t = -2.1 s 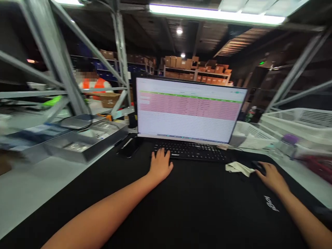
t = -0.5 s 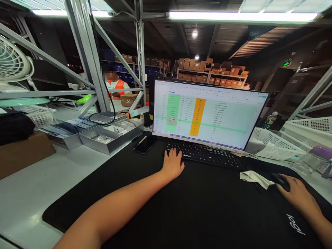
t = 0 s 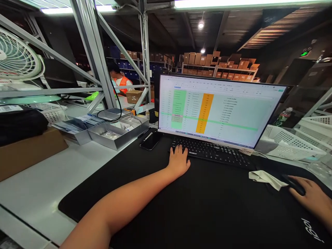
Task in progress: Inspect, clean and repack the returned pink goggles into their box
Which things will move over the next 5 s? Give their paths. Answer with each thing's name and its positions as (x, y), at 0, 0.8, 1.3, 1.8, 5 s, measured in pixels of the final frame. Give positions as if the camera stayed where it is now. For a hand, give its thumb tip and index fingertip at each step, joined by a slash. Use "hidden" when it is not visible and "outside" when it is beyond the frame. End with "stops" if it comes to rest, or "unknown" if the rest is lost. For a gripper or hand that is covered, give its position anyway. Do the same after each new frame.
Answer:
right hand: (289, 186)/(286, 177) (290, 185)/(288, 176) (291, 185)/(289, 176) (290, 185)/(289, 176) (292, 183)/(293, 176)

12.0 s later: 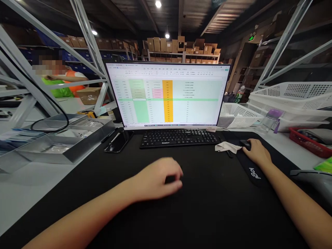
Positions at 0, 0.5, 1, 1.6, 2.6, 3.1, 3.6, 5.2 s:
left hand: (178, 184)/(177, 185) (159, 151)/(157, 143) stops

